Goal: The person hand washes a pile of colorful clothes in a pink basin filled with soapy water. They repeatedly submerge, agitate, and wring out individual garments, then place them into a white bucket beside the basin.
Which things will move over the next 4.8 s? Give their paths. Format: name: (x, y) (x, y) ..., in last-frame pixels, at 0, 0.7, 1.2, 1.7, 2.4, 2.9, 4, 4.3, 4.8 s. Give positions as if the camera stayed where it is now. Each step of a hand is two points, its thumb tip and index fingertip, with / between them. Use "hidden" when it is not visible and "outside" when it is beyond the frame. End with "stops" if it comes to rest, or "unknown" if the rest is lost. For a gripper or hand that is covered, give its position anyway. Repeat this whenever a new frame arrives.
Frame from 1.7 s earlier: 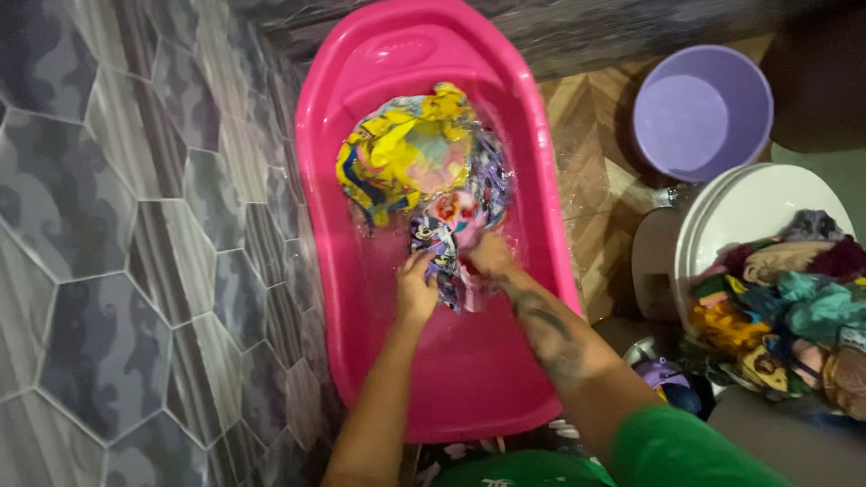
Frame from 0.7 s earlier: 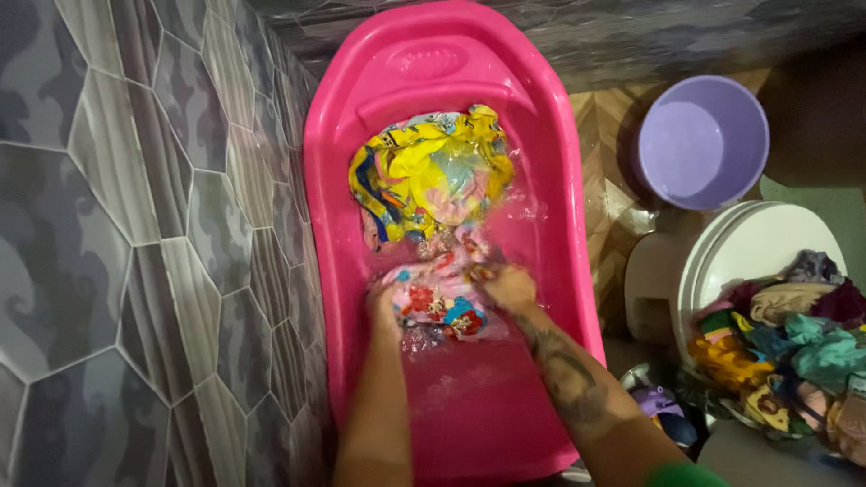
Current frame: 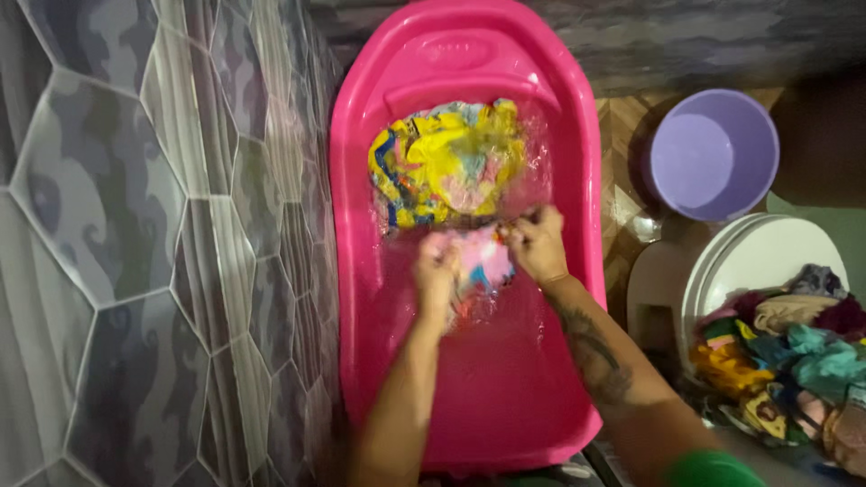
pink and purple printed clothes: (476, 260) (451, 264) (464, 260) (485, 269) (579, 239) (524, 259) (555, 298) (761, 309) outside
left hand: (453, 251)/(446, 250) (448, 243)/(464, 243) (440, 276)/(415, 250) (474, 304)/(437, 233) (560, 231)/(549, 192) (442, 195)/(495, 177) (613, 219)/(612, 201) (680, 283)/(692, 245) outside
right hand: (515, 233)/(515, 230) (413, 340)/(419, 338) (505, 275)/(510, 266) (512, 268)/(511, 276) (684, 228)/(599, 227) (631, 254)/(560, 223) (546, 348)/(524, 329) outside outside

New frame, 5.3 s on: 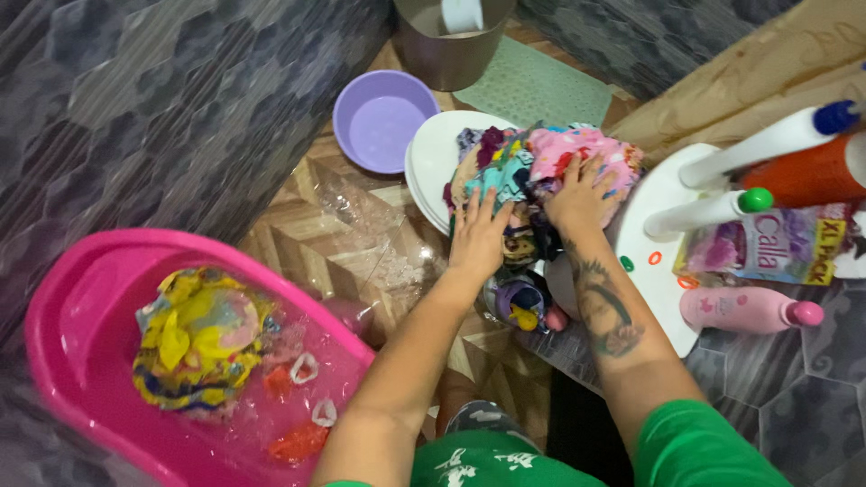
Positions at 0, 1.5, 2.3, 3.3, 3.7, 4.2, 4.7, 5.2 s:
pink and purple printed clothes: (579, 168) hidden hidden hidden hidden hidden (599, 181) (599, 181)
yellow patterned garment: (199, 338) (283, 380) (299, 382) (280, 401) (246, 430) (275, 383) (232, 432) outside
left hand: (492, 237)/(509, 202) (310, 422)/(311, 413) (295, 407)/(291, 389) (233, 406)/(230, 408) (227, 413)/(235, 397) (270, 406)/(232, 397) (290, 417)/(210, 401) (65, 457)/outside
right hand: (540, 191)/(580, 152) (346, 408)/(317, 396) (289, 370)/(278, 357) (267, 362)/(267, 344) (227, 476)/(235, 475) (305, 347)/(296, 329) (210, 420)/(218, 421) outside

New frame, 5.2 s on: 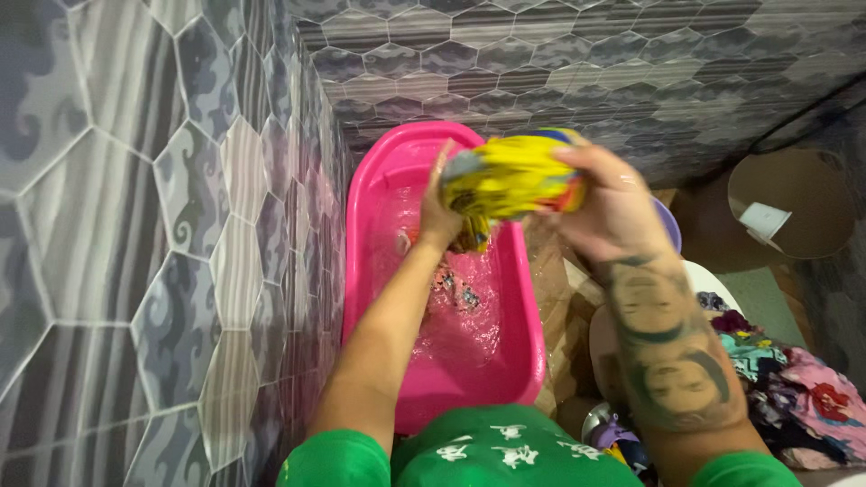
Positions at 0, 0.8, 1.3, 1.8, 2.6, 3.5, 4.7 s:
yellow patterned garment: (511, 179) (462, 196) (466, 238) (541, 229) (841, 439) (795, 459) (795, 459)
small orange and pink patterned clothes: (449, 284) (449, 284) (449, 284) (449, 284) (449, 284) (423, 327) (409, 307)
left hand: (482, 195)/(449, 144) (411, 166)/(440, 163) (488, 208)/(480, 205) (511, 203)/(522, 208) (735, 409)/(776, 395) (406, 326)/(398, 294) (383, 322)/(385, 325)
right hand: (564, 155)/(539, 148) (500, 180)/(482, 163) (443, 282)/(452, 281) (566, 235)/(560, 212) (744, 411)/(800, 418) (447, 320)/(447, 293) (422, 282)/(422, 280)

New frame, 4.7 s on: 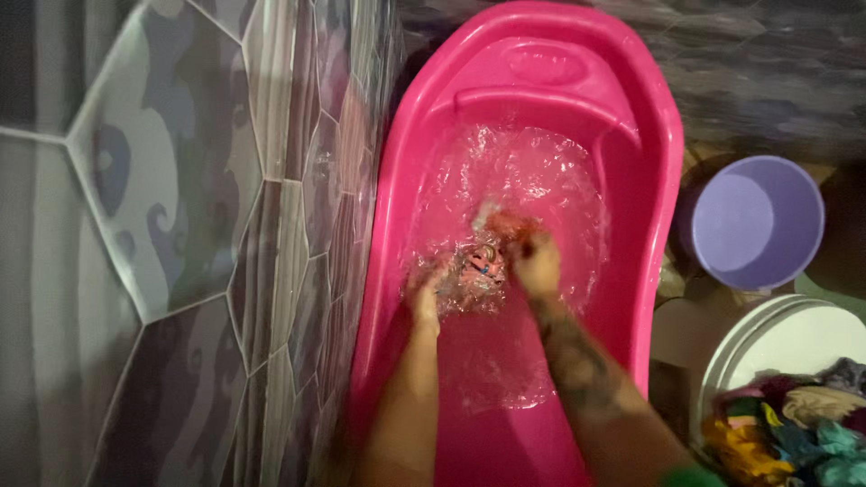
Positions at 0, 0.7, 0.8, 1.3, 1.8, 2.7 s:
small orange and pink patterned clothes: (483, 260) (490, 259) (491, 260) (550, 259) (688, 239) (760, 289)
left hand: (442, 264)/(442, 265) (469, 253)/(462, 251) (466, 252)/(455, 253) (549, 247)/(542, 250) (734, 205)/(710, 166) (792, 238)/(786, 237)
right hand: (511, 235)/(512, 232) (506, 245)/(526, 228) (504, 253)/(538, 241) (555, 251)/(546, 241) (824, 196)/(728, 166) (837, 266)/(829, 276)

